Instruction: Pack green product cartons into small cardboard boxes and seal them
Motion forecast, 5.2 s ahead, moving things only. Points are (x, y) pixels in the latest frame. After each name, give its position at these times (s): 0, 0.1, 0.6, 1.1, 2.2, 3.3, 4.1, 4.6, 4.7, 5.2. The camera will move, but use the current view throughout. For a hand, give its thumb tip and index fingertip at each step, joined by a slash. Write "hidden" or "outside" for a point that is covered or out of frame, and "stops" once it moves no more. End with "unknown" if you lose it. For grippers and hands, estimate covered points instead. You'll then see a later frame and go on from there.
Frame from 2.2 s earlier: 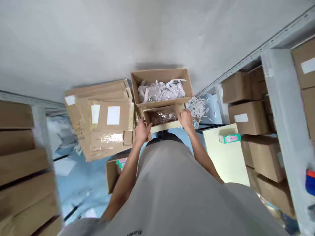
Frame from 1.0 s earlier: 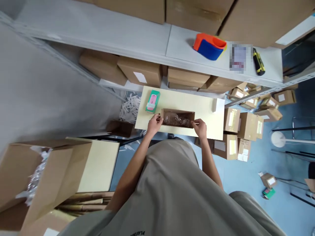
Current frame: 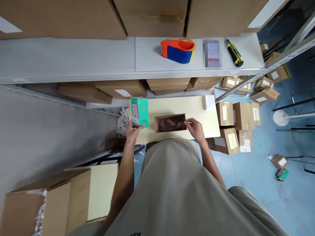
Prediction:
small cardboard box: (170, 123) (170, 123) (173, 124) (172, 124) (144, 141) outside stops
green product carton: (139, 112) (144, 111) (173, 122) (172, 123) (143, 142) outside stops
clear plastic air cushion: hidden hidden hidden hidden hidden (39, 235) outside (70, 227) (82, 215) (93, 202)
left hand: (146, 124)/(138, 118) (148, 126)/(140, 117) (159, 129)/(165, 118) (160, 129)/(164, 119) (130, 151)/(127, 145) outside outside outside outside (81, 228)/(84, 217)
right hand: (184, 122)/(184, 123) (179, 121)/(179, 122) (184, 127)/(184, 114) (185, 127)/(182, 120) (163, 131)/(165, 132) (74, 203)/(80, 199) (32, 232)/(33, 215) (58, 224)/(62, 219) (73, 212)/(75, 207) (83, 200)/(89, 198)

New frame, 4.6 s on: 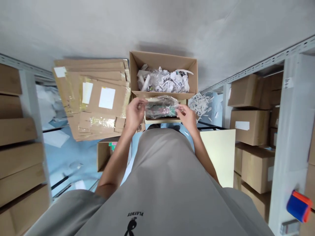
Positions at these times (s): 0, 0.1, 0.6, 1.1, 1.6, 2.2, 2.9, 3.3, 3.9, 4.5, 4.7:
small cardboard box: (161, 112) (161, 112) (161, 112) (161, 112) (161, 112) (163, 110) (200, 131) (233, 170) (233, 178) (234, 177) (241, 183)
green product carton: (163, 111) (163, 111) (163, 111) (163, 111) (163, 111) (163, 110) (201, 132) (235, 172) (235, 178) hidden hidden
clear plastic air cushion: (161, 106) (164, 109) (165, 110) (164, 109) (165, 111) (162, 111) (194, 126) (224, 162) (226, 169) hidden hidden
left hand: (145, 103)/(148, 102) (149, 107)/(153, 107) (158, 113)/(162, 110) (158, 112)/(165, 107) (160, 115)/(163, 107) (150, 114)/(146, 105) (181, 122)/(178, 123) (221, 151)/(218, 149) (221, 167)/(226, 162) (225, 160)/(224, 160) (234, 165)/(235, 165)
right hand: (177, 109)/(175, 106) (176, 111)/(175, 109) (177, 112)/(174, 112) (170, 111)/(167, 107) (172, 112)/(170, 107) (181, 114)/(184, 111) (206, 139)/(204, 138) (226, 178)/(223, 176) (219, 178)/(224, 177) (223, 180)/(222, 176) (236, 184)/(239, 181)

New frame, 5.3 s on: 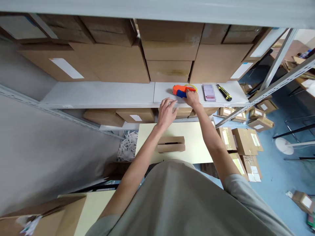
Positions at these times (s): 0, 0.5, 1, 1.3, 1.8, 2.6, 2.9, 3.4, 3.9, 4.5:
orange and blue tape dispenser: (184, 91) (173, 137) (171, 148) (172, 148) (172, 145) (172, 142) (173, 141) (184, 139) (197, 142) (198, 142)
left hand: (176, 108)/(178, 103) (170, 149)/(170, 149) (165, 140)/(164, 141) (166, 142)/(166, 144) (162, 142)/(163, 146) (158, 141)/(158, 145) (159, 141)/(155, 142) (161, 142)/(159, 144) stops
right hand: (183, 98)/(186, 93) (170, 143)/(170, 141) (172, 156)/(171, 150) (175, 156)/(175, 152) (173, 149)/(178, 150) (172, 146)/(180, 143) (172, 147)/(181, 142) (182, 144)/(192, 143) (192, 148)/(199, 145) (196, 144)/(196, 144)

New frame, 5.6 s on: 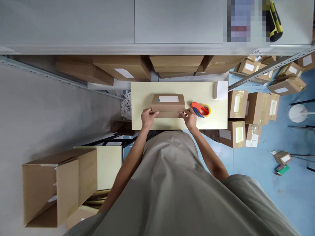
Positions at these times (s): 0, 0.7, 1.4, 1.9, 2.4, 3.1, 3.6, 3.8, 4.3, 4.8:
orange and blue tape dispenser: (200, 109) (200, 109) (200, 108) (200, 107) (200, 107) (198, 109) (195, 135) (195, 136) (194, 132) (200, 120)
left hand: (157, 113)/(155, 111) (168, 121)/(162, 117) (178, 119)/(168, 115) (173, 113)/(162, 111) (183, 121)/(175, 118) (189, 128)/(184, 123) (190, 133)/(188, 129) (189, 135)/(187, 133) (187, 130)/(186, 130) (186, 121)/(185, 121)
right hand: (182, 110)/(181, 112) (190, 119)/(189, 118) (201, 112)/(198, 111) (201, 112)/(198, 112) (201, 111)/(197, 112) (195, 113)/(198, 109) (196, 138)/(197, 134) (198, 139)/(197, 135) (198, 136)/(197, 130) (204, 125)/(204, 120)

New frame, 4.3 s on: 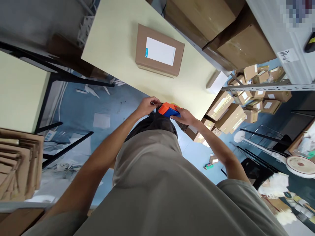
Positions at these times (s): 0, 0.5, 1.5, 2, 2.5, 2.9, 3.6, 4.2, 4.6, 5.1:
small cardboard box: (160, 51) (160, 51) hidden hidden (163, 46) (164, 49) (164, 55) (168, 55) (169, 58) (165, 60)
orange and blue tape dispenser: (169, 110) (182, 102) (187, 85) (176, 89) (171, 90) (184, 100) (165, 78) (160, 87) (182, 90) (166, 89)
left hand: (163, 104)/(160, 104) (167, 94)/(166, 94) unknown
right hand: (170, 116)/(172, 111) (182, 108)/(185, 104) (183, 90)/(187, 87) (172, 94)/(174, 90) (167, 97)/(170, 93) (180, 105)/(182, 102) (167, 83)/(164, 80) (159, 92)/(155, 90) (181, 96)/(180, 93) (168, 95)/(163, 93)

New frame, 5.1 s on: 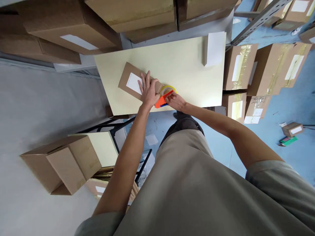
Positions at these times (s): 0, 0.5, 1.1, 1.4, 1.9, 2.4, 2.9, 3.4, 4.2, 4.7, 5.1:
small cardboard box: (139, 84) (138, 84) (121, 91) (121, 91) (131, 85) (140, 85) (142, 86) (167, 86) (171, 76) (170, 81) (170, 80)
orange and blue tape dispenser: (165, 96) (179, 75) (160, 61) outside outside stops
left hand: (164, 94)/(161, 81) (163, 94)/(162, 81) (162, 83)/(152, 66) outside (145, 74)/(131, 62) (148, 97)/(141, 89) (132, 62)/(125, 62) (148, 91)/(151, 97) (162, 93)/(158, 89) (148, 87)/(149, 77) (169, 66)/(171, 54)
right hand: (169, 100)/(166, 100) (180, 83)/(182, 75) (158, 67)/(167, 64) outside outside (162, 107)/(158, 103) (163, 93)/(162, 95) (191, 84)/(188, 86) (188, 87)/(191, 79) (204, 78)/(197, 72) (212, 41)/(209, 33)

